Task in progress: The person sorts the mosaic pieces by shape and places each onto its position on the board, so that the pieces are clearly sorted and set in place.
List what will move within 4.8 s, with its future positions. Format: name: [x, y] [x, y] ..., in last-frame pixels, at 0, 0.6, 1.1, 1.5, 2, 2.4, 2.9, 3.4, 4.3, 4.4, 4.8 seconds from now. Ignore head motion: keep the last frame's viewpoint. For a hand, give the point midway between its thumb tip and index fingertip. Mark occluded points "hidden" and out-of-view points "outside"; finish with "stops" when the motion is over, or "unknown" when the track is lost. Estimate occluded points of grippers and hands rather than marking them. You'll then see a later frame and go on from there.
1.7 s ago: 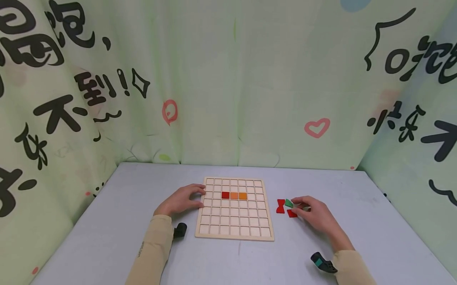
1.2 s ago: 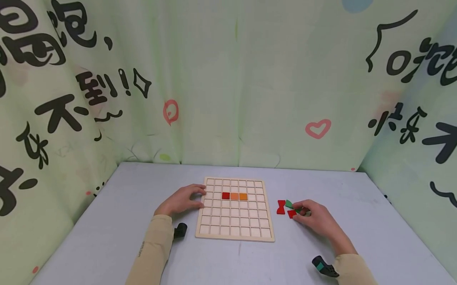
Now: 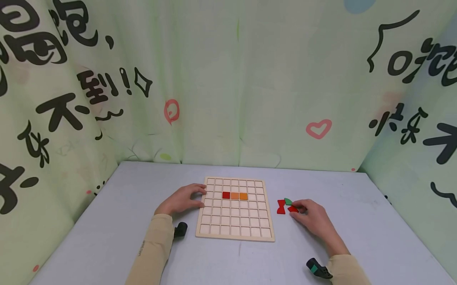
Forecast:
red square tile: [293, 209] [294, 212] [292, 213] [292, 211] [287, 206] [284, 203] [273, 200] [264, 195] [256, 196] stops
right hand: [296, 209] [299, 212] [297, 214] [296, 211] [293, 205] [289, 202] [279, 198] [269, 193] [262, 194] stops

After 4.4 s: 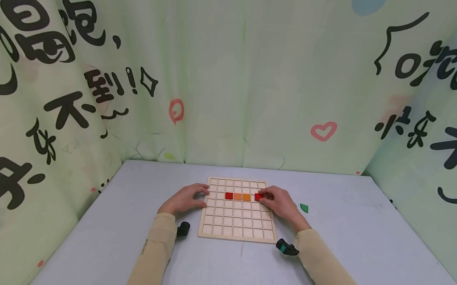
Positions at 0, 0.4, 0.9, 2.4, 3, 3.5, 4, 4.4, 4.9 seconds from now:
right hand: [265, 195] [264, 196] [262, 196] [261, 196] [268, 194] [289, 195] [301, 199] [299, 201] [297, 203]

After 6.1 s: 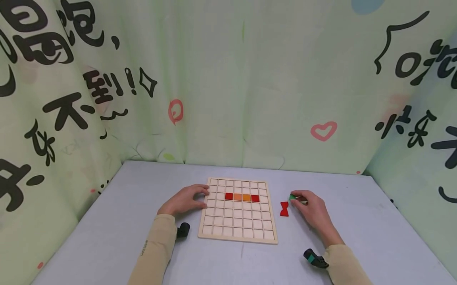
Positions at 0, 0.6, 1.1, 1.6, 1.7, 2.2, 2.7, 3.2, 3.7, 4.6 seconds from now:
green quarter-circle tile: [293, 198] [293, 199] [293, 203] [294, 204] [294, 203] [289, 199] [271, 197] [251, 195] [237, 200] [230, 203]
right hand: [297, 195] [297, 197] [295, 201] [297, 202] [297, 202] [294, 198] [276, 196] [256, 194] [242, 199] [235, 202]

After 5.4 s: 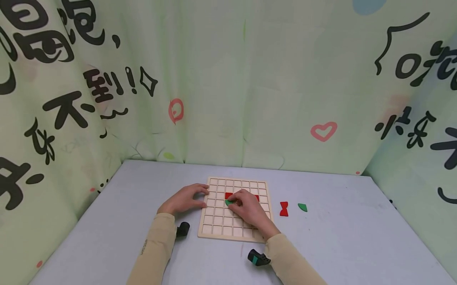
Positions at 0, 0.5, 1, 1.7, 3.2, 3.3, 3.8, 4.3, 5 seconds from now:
right hand: [234, 201] [234, 202] [234, 202] [234, 202] [293, 195] [300, 194] [309, 203] [307, 205] [306, 206]

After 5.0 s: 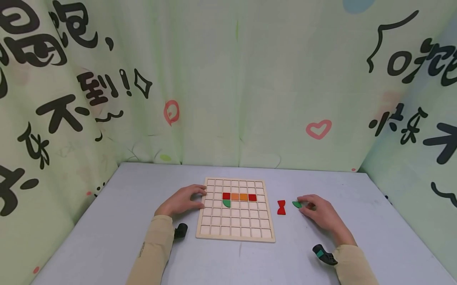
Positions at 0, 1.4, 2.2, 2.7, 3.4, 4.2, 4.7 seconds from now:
green quarter-circle tile: [297, 204] [286, 199] [261, 194] [246, 194] [237, 203] stops
right hand: [303, 204] [291, 198] [266, 192] [252, 194] [243, 202] stops

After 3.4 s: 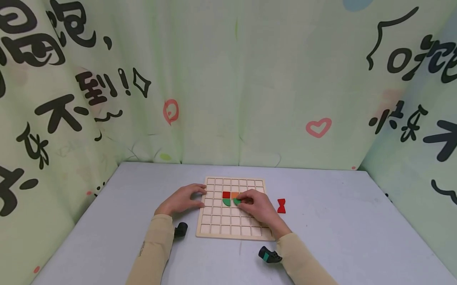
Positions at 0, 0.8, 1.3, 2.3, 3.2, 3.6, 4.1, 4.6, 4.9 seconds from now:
right hand: [243, 201] [242, 201] [242, 201] [244, 200] [277, 191] [292, 194] [293, 198] [286, 199] [287, 200]

